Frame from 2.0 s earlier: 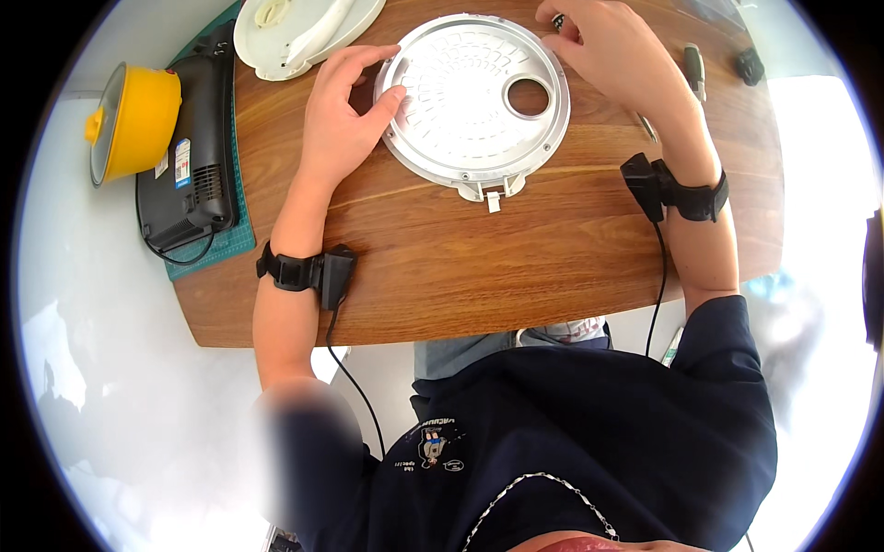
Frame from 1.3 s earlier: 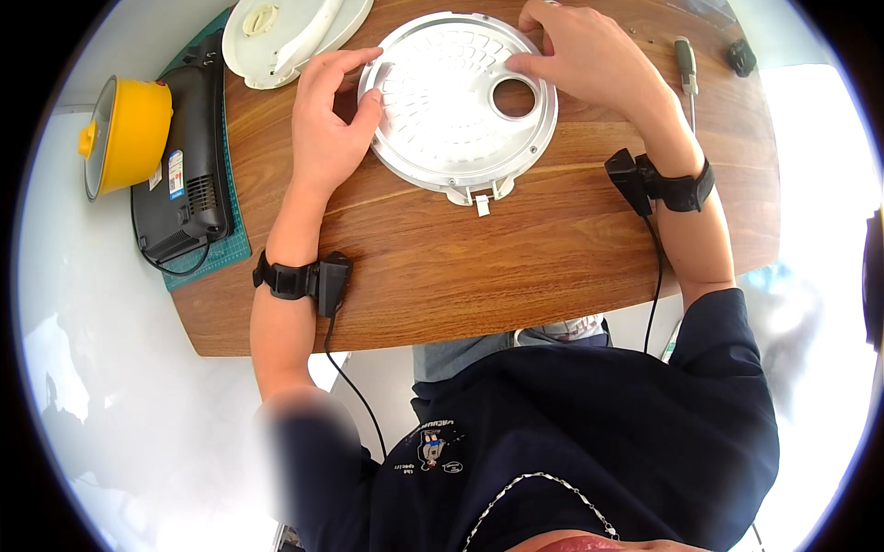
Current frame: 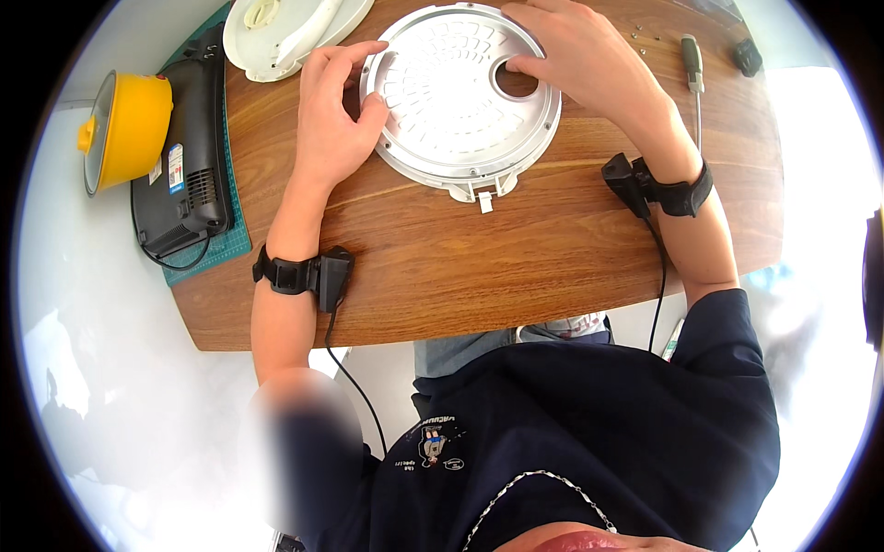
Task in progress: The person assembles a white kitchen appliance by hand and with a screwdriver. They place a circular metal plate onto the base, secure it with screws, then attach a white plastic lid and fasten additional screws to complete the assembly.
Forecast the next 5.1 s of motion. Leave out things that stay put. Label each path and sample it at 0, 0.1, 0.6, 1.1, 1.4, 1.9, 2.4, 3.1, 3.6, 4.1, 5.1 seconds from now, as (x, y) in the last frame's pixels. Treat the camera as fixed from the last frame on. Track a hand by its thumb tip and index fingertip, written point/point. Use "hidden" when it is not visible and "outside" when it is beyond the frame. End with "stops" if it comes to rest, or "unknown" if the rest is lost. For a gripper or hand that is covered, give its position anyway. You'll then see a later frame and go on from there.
round metal plate on white lid frame: (461, 94) (462, 94) (462, 96) (464, 94) (465, 93) (467, 95) (467, 96) (468, 97) (471, 113) (473, 111) (477, 103)
left hand: (373, 97)/(386, 51) (374, 98)/(387, 52) (374, 99)/(390, 56) (380, 97)/(390, 52) (384, 96)/(388, 47) (384, 96)/(388, 45) (386, 98)/(393, 52) (380, 98)/(404, 60) (375, 109)/(403, 75) (395, 114)/(401, 73) (389, 102)/(386, 57)
right hand: (528, 58)/(521, 25) (529, 57)/(521, 24) (527, 57)/(519, 24) (526, 55)/(519, 20) (525, 53)/(518, 18) (527, 51)/(517, 17) (526, 57)/(524, 25) (527, 55)/(518, 20) (524, 74)/(518, 38) (549, 39)/(565, 27) (690, 51)/(695, 35)

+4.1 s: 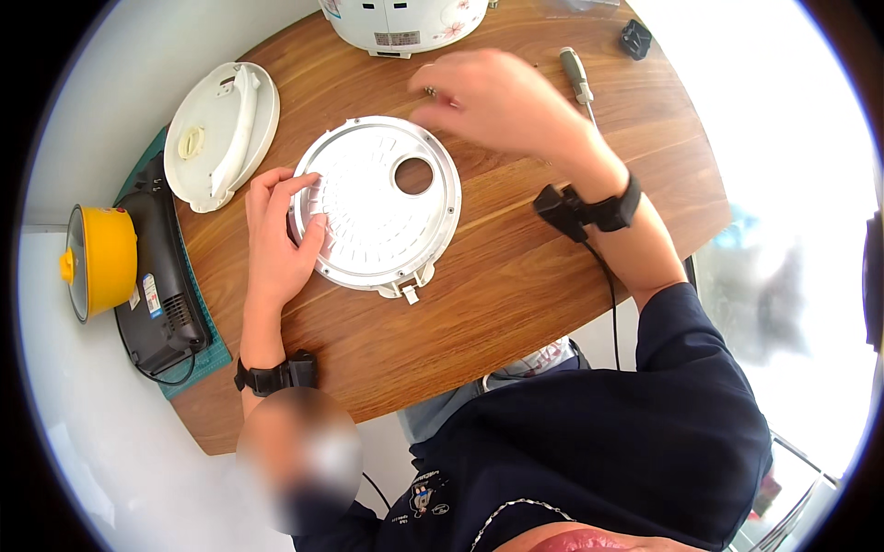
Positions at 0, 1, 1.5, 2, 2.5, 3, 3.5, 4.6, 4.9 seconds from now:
grey-handled screwdriver: (583, 91) (587, 96) (614, 70) (614, 60) (606, 55) (595, 57) (530, 58) stops
stars-and-stripes screwdriver: (437, 95) (437, 95) (437, 95) (437, 95) (437, 95) (437, 95) (437, 95) outside outside
small screw: hidden (509, 66) (509, 66) (509, 66) hidden hidden hidden (327, 60) hidden
left hand: (317, 220)/(312, 182) (308, 211)/(295, 172) (324, 99)/(327, 79) (488, 52)/(490, 42) (492, 60)/(494, 52) (486, 61)/(481, 58) (417, 79)/(413, 79) (285, 77)/(323, 55) (290, 67)/(293, 62)
right hand: (420, 114)/(434, 96) (570, 60)/(574, 40) (603, 31)/(582, 23) (594, 21)/(577, 19) (591, 16)/(576, 9) (561, 25)/(580, 13) (515, 31)/(532, 6) outside outside

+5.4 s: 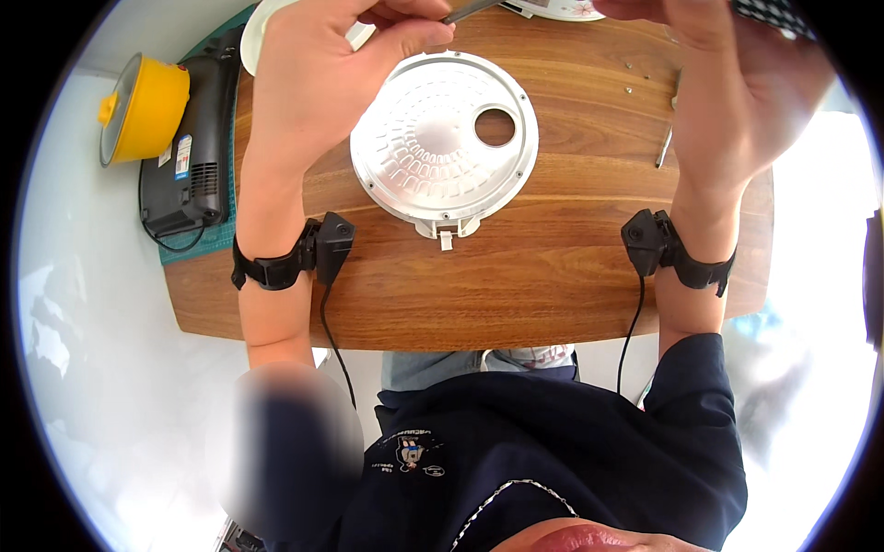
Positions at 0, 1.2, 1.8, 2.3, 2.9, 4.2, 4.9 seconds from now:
stars-and-stripes screwdriver: (746, 8) (450, 5) (435, 10) (427, 9) (440, 12) (424, 16) (431, 15)
small screw: hidden (453, 50) (442, 50) (432, 49) stops
left hand: (442, 42)/(442, 6) (451, 44)/(449, 34) (433, 108)/(433, 47) (436, 137)/(428, 69) unknown

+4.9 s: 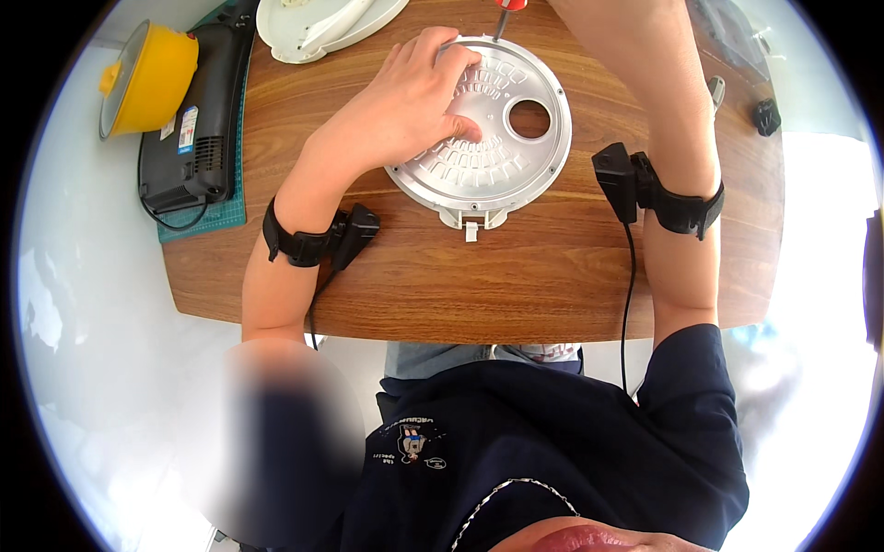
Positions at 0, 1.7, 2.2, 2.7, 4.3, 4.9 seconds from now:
stars-and-stripes screwdriver: (511, 6) hidden hidden (751, 31) hidden (354, 33)
small screw: hidden hidden hidden (589, 3) hidden (372, 95)
left hand: (471, 124)/(469, 59) (647, 54)/(647, 56) (698, 48)/(698, 58) outside (400, 43)/(407, 37) (389, 78)/(391, 72)

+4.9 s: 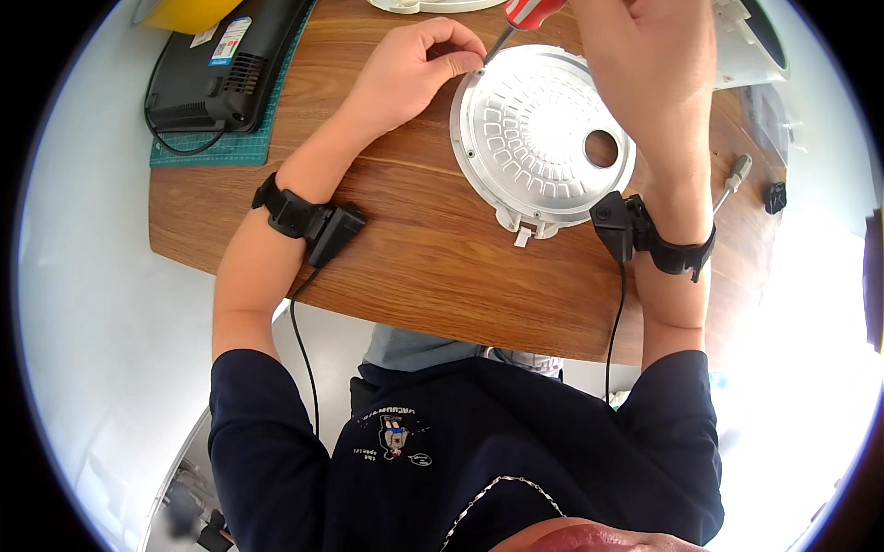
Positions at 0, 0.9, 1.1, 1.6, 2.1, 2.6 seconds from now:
stars-and-stripes screwdriver: (532, 10) (514, 21) (496, 24) (498, 28) (488, 32) (508, 33)

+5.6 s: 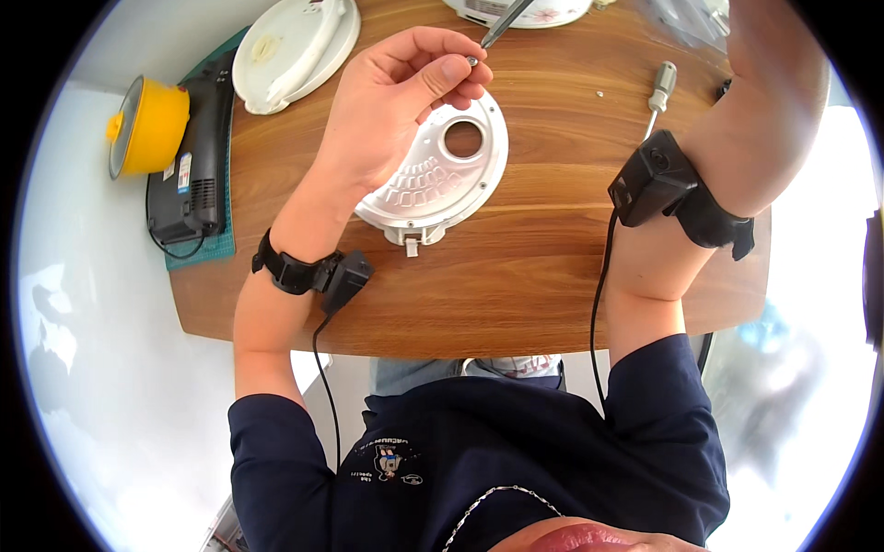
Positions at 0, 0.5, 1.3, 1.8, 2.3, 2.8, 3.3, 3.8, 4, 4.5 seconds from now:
stars-and-stripes screwdriver: hidden hidden (287, 102) (299, 114) (349, 168) (316, 221) (301, 239) (326, 243) (324, 242) (354, 240)
small screw: (472, 61) (410, 86) (314, 129) (360, 161) (391, 224) hidden hidden hidden hidden hidden
left hand: (458, 64)/(478, 55) (390, 89)/(414, 75) (299, 136)/(314, 117) (358, 169)/(356, 138) (419, 214)/(425, 194) (418, 216)/(424, 194) (411, 216)/(417, 193) (415, 220)/(419, 201) stops

